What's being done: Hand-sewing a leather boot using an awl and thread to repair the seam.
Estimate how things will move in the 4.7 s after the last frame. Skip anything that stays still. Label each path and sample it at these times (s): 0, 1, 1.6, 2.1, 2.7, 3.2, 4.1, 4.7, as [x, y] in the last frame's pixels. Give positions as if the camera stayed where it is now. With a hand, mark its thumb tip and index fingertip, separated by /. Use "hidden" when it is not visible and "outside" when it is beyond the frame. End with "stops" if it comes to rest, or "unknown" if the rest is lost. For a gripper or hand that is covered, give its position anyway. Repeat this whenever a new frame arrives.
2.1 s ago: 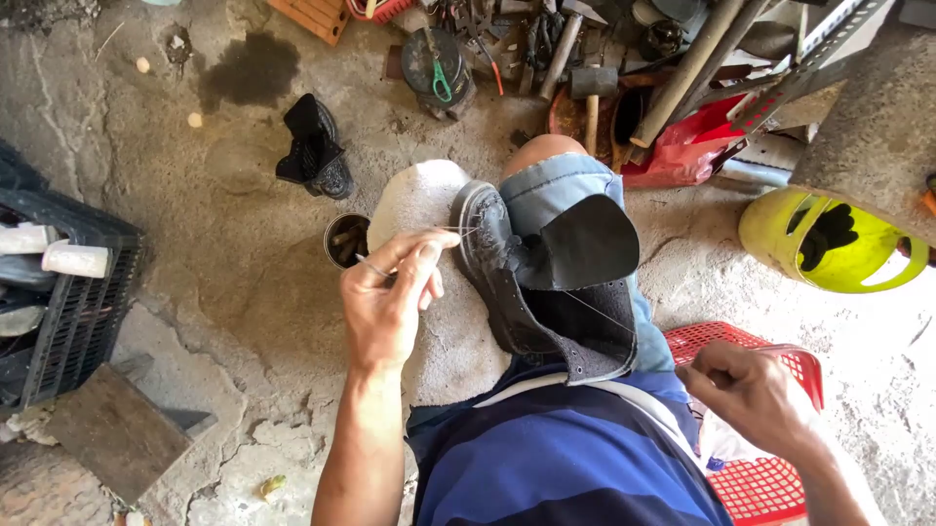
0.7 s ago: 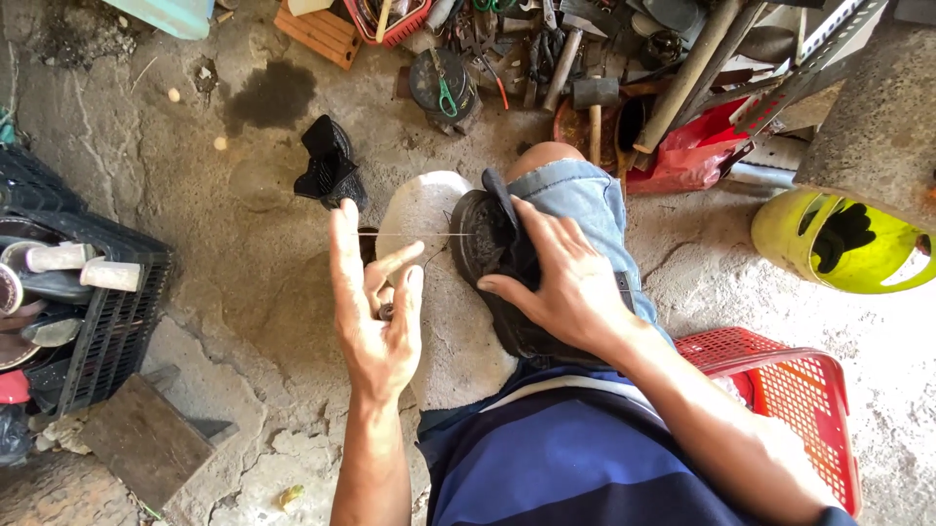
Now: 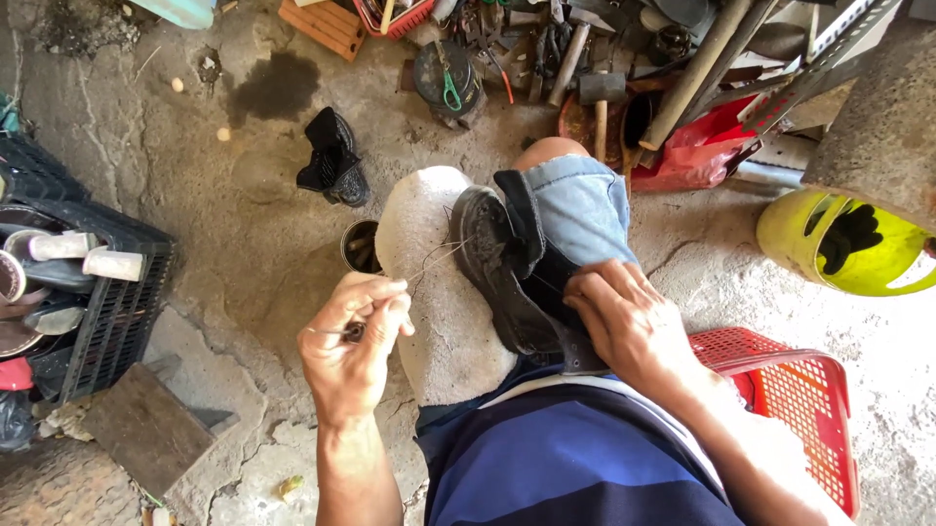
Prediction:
wooden-handled awl: [348, 332] [425, 248] [410, 248] [305, 322] [463, 279] [469, 294] [419, 317] [453, 268]
thin sewing thread: [431, 260] [463, 217] [446, 226] [416, 265] [476, 238] [402, 287] [436, 256] [460, 234]
left hand: [399, 303]/[400, 283] [447, 229]/[433, 172] [433, 230]/[419, 176] [352, 316]/[358, 280] [460, 265]/[465, 241] [473, 266]/[482, 244] [435, 297]/[425, 264] [444, 297]/[462, 262]
right hand: [566, 298]/[567, 296] [645, 330]/[647, 298] [552, 297]/[571, 298] [637, 292]/[648, 311] [552, 306]/[546, 282] [555, 324]/[538, 308] [513, 254]/[504, 258] [516, 236]/[501, 239]

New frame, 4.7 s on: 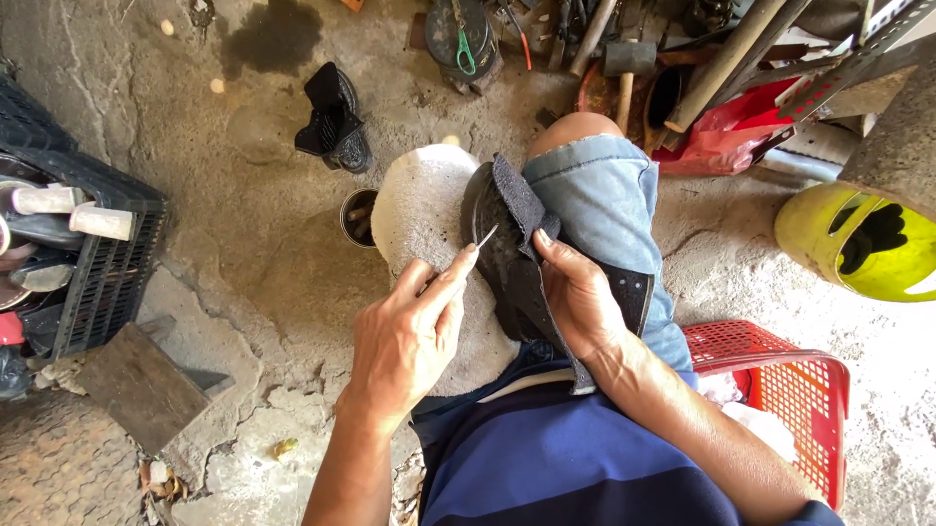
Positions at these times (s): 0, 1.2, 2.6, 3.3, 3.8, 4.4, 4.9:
black leather boot with long tongue: [526, 270] [527, 274] [511, 319] [538, 293] [551, 275] [557, 272] [553, 259]
wooden-handled awl: [465, 259] hidden hidden hidden hidden hidden [424, 257]
left hand: [454, 289]/[475, 253] [481, 257]/[494, 247] [383, 346]/[405, 337] [390, 346]/[415, 325] [383, 334]/[411, 321] [407, 321]/[441, 300] [434, 285]/[437, 264]
right hand: [535, 225]/[517, 226] [531, 245]/[514, 245] [535, 408]/[535, 406] [511, 324]/[533, 330] [525, 308]/[544, 311] [529, 290]/[534, 306] [523, 284]/[534, 305]

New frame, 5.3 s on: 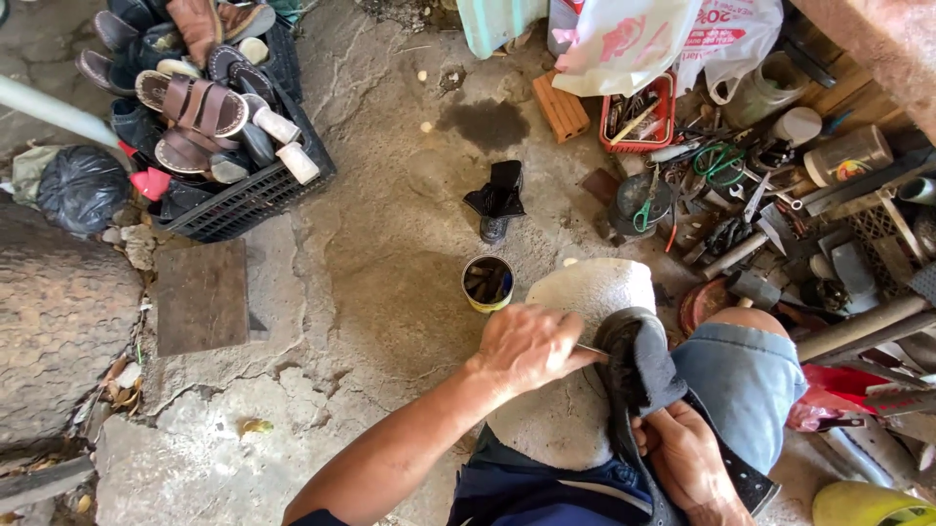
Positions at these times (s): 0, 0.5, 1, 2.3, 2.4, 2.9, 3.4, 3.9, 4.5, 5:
black leather boot with long tongue: [658, 397] [654, 397] [655, 397] [690, 414] [683, 411] [676, 417] [667, 415] [675, 418] [677, 422] [683, 427]
wooden-handled awl: [582, 348] [581, 349] [583, 347] [603, 375] [599, 372] [600, 418] [602, 476] hidden hidden [617, 387]
thin sewing thread: hidden hidden hidden hidden hidden hidden [586, 376] [581, 371] [595, 373] [611, 365]
left hand: [598, 364]/[560, 338] [589, 356]/[561, 336] [604, 361]/[560, 347] [621, 392]/[616, 367] [626, 379]/[628, 365] [633, 394]/[607, 419] [628, 466]/[594, 490] [552, 389]/[522, 420] [598, 415]/[566, 384] [606, 376]/[617, 368]
right hand: [639, 404]/[639, 422] [632, 411]/[627, 415] [647, 401]/[639, 410] [677, 436]/[752, 380] [645, 421]/[714, 355] [641, 372]/[665, 309] [652, 375]/[673, 313] [685, 472]/[716, 455] [729, 494]/[727, 474] outside

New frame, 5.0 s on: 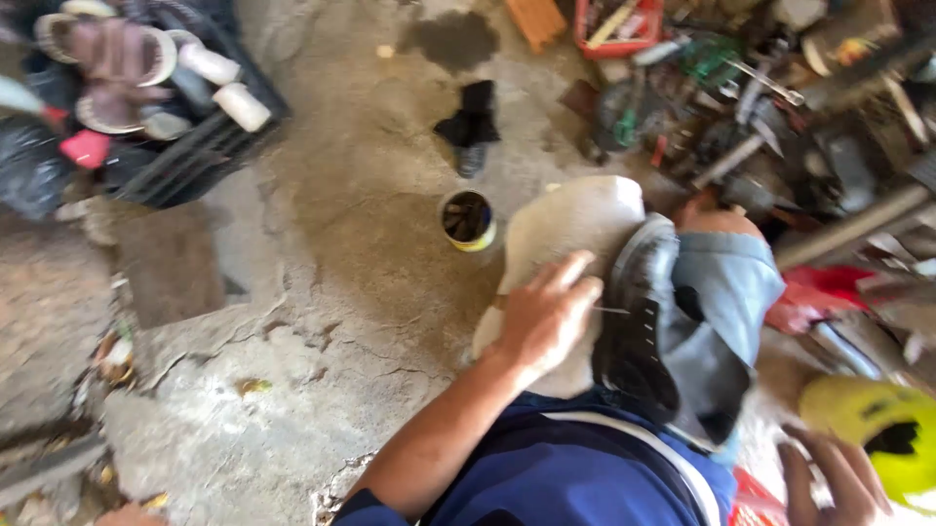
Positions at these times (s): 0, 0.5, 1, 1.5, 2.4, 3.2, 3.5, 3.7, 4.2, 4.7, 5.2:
black leather boot with long tongue: [665, 339] [654, 343] [662, 339] [659, 330] [656, 321] [664, 315] [664, 315] [664, 312] [659, 316] [668, 323] [676, 323]
wooden-handled awl: [597, 307] [475, 313] [520, 299] [562, 288] [573, 281] [571, 278] [571, 279] [576, 291] [585, 312] [582, 298] [614, 315]
thin sewing thread: [586, 284] [604, 270] [615, 268] [622, 253] [622, 252] [622, 250] [619, 253] [623, 249] [624, 251] [669, 316] [721, 393]
left hand: [585, 297]/[596, 287] [523, 315]/[533, 304] [545, 272]/[538, 302] [601, 273]/[598, 276] [605, 280]/[598, 280] [603, 280]/[596, 278] [602, 278]/[601, 273] [606, 282]/[609, 268] [593, 287]/[617, 265] [590, 276]/[615, 255] [705, 362]/[704, 363]
right hand: [788, 440]/[786, 429] [714, 391]/[740, 370] [732, 354]/[753, 353] [680, 378]/[713, 323] [702, 332]/[681, 318] [737, 397]/[718, 382] [764, 479]/[760, 474] [697, 380]/[679, 374] [675, 383]/[656, 354] [682, 407]/[713, 365] [654, 415]/[659, 431]

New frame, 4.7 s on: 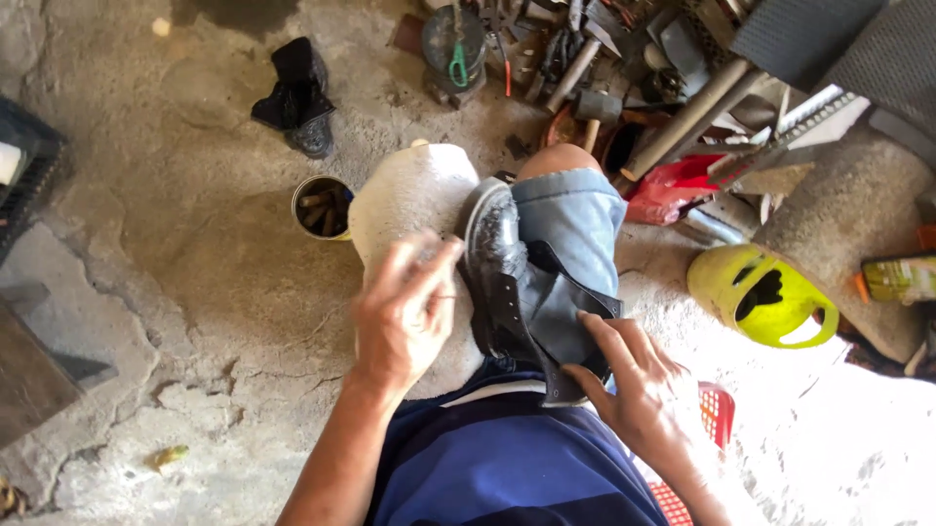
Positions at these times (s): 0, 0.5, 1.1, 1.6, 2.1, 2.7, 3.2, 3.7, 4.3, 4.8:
black leather boot with long tongue: [529, 295] [536, 292] [543, 290] [535, 279] [521, 287] [520, 259] [517, 262] [519, 265] [527, 276] [525, 337]
wooden-handled awl: [436, 298] [485, 293] [500, 196] [487, 198] [411, 270] [413, 257] [453, 255] [459, 252] [457, 247] hidden
thin sewing thread: [534, 282] [597, 343] hidden hidden hidden hidden hidden hidden hidden hidden
left hand: [441, 269]/[454, 244] [577, 316]/[581, 312] [531, 203]/[525, 202] [522, 192]/[525, 187] [433, 283]/[425, 234] [445, 256]/[428, 233] [437, 281]/[463, 244] [453, 286]/[477, 235] [461, 257]/[487, 228] [455, 317]/[485, 294]
right hand: [567, 365]/[584, 317] [542, 385]/[549, 400] [587, 364]/[578, 349] [521, 282]/[504, 289] [503, 258]/[494, 262] [501, 243]/[523, 266] [515, 257]/[499, 262] [512, 255]/[495, 250] [512, 261]/[501, 263] [535, 330]/[530, 334]

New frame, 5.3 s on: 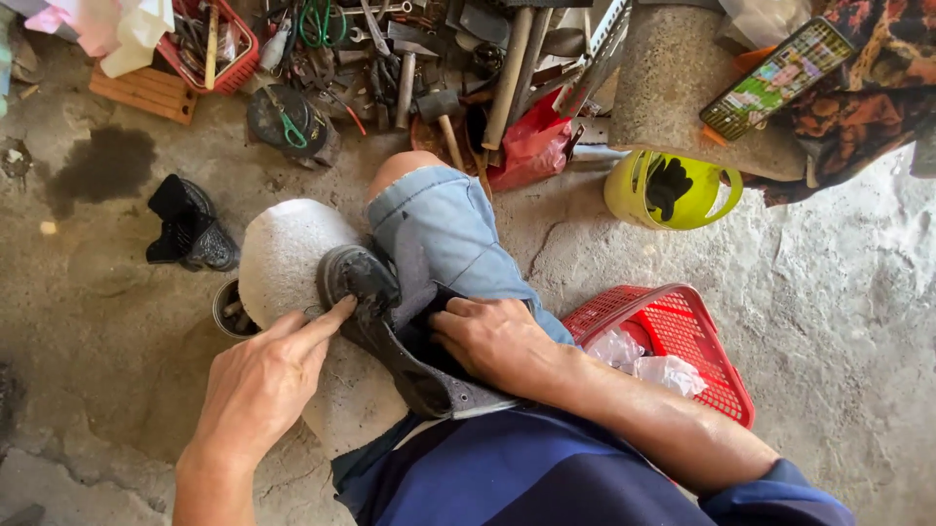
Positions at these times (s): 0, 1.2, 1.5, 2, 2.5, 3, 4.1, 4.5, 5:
black leather boot with long tongue: [407, 333] [431, 326] [431, 326] [404, 321] [396, 316] [370, 297] [410, 328] [433, 316] [432, 282]
left hand: [327, 342]/[351, 300] [325, 335]/[347, 292] [327, 335]/[348, 292] [317, 329]/[346, 288] [305, 307]/[335, 294] [300, 322]/[324, 283] [283, 289]/[296, 307] [275, 290]/[282, 302] [312, 316]/[330, 278]
right hand: [437, 337]/[442, 333] [836, 72]/[848, 27] [715, 122]/[727, 94] [432, 329]/[426, 319] [427, 287]/[424, 266] [407, 329]/[415, 330] [394, 324]/[394, 325] [428, 313]/[420, 320] [444, 293]/[438, 296]

